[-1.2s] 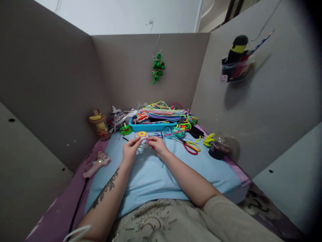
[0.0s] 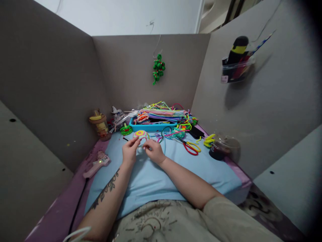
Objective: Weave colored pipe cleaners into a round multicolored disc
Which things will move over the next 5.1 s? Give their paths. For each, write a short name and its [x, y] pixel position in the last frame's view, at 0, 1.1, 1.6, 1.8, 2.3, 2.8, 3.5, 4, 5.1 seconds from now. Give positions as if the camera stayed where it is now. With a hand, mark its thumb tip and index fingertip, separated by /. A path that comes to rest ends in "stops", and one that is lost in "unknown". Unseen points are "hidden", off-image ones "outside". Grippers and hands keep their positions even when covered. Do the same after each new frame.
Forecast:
left hand: [140, 141]/[138, 137] [143, 142]/[140, 137] [144, 143]/[142, 139] [144, 143]/[143, 140] [144, 144]/[144, 141] [144, 143]/[143, 141] [141, 141]/[139, 137] [143, 142]/[141, 139] [137, 140]/[135, 137]
right hand: [145, 148]/[142, 149] [147, 140]/[148, 139] [148, 139]/[148, 140] [146, 141]/[147, 140] [146, 141]/[147, 140] [148, 141]/[149, 141] [144, 145]/[142, 141] [152, 136]/[154, 133] [151, 138]/[151, 140]

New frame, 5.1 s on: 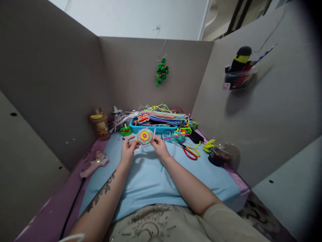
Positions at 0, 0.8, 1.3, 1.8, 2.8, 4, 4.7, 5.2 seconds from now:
left hand: [137, 141]/[135, 138] [140, 143]/[140, 141] [138, 141]/[137, 139] [145, 144]/[143, 136] [143, 144]/[143, 138] stops
right hand: [151, 140]/[151, 142] [151, 141]/[154, 144] [151, 140]/[153, 141] [150, 140]/[152, 140] [146, 145]/[145, 145] [151, 145]/[144, 144] [149, 142]/[148, 140] [149, 140]/[149, 140]

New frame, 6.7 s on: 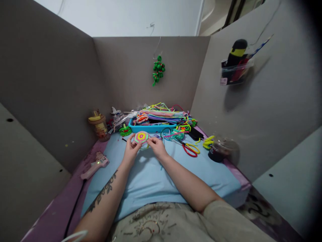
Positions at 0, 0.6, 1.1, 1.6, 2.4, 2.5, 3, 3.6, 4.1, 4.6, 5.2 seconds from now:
left hand: [142, 142]/[135, 134] [144, 144]/[143, 141] [144, 145]/[143, 141] [144, 144]/[143, 140] [142, 142]/[143, 138] [142, 142]/[143, 139] [141, 142]/[142, 138] [142, 143]/[142, 138] [141, 142]/[140, 137] [142, 144]/[143, 140] [141, 143]/[141, 136]
right hand: [148, 141]/[148, 143] [147, 141]/[147, 144] [148, 141]/[150, 141] [148, 141]/[147, 142] [146, 142]/[146, 142] [146, 143]/[146, 145] [146, 148]/[147, 146] [146, 143]/[148, 143] [145, 143]/[146, 142] [147, 142]/[150, 145] [148, 140]/[149, 144]

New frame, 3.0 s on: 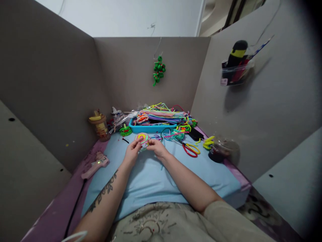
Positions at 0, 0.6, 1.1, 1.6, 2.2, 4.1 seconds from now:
round multicolored pipe cleaner disc: [142, 138] [142, 138] [139, 136] [142, 137] [142, 138] [136, 141]
right hand: [146, 148]/[147, 146] [146, 143]/[148, 143] [146, 143]/[146, 142] [147, 142]/[150, 145] [148, 140]/[150, 144] [142, 146]/[143, 147]

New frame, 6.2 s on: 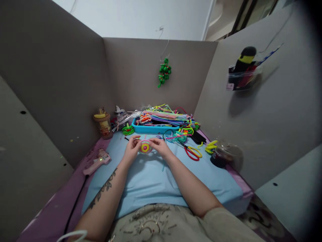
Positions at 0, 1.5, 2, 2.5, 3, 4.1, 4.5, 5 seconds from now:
round multicolored pipe cleaner disc: [145, 147] [147, 145] [142, 143] [145, 150] [146, 145] [142, 142] [147, 140] [143, 146]
left hand: [142, 142]/[140, 137] [143, 142]/[140, 137] [140, 140]/[135, 135] [144, 143]/[140, 135] [145, 145]/[142, 136] [137, 139]/[136, 135] [139, 141]/[136, 137] [134, 145]/[133, 139]
right hand: [150, 143]/[149, 141] [149, 144]/[149, 143] [152, 140]/[150, 139] [147, 146]/[146, 143] [150, 142]/[150, 142] [149, 144]/[148, 139] [153, 142]/[153, 137] [154, 149]/[151, 145]

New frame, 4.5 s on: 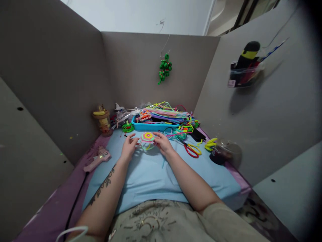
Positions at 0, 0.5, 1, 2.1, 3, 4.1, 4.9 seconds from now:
round multicolored pipe cleaner disc: [147, 138] [143, 143] [144, 142] [132, 137] [132, 135] [141, 136] [142, 135]
short blue pipe cleaner: hidden hidden hidden [169, 132] [144, 134] [146, 138] hidden
left hand: [139, 139]/[136, 135] [134, 142]/[133, 137] [142, 141]/[139, 136] [130, 138]/[127, 134] [132, 139]/[126, 134] [140, 140]/[139, 133] [143, 144]/[142, 133]
right hand: [153, 140]/[153, 134] [154, 146]/[151, 142] [150, 144]/[150, 145] [171, 133]/[171, 133] [147, 138]/[145, 136] [146, 140]/[146, 140] [147, 139]/[148, 141]

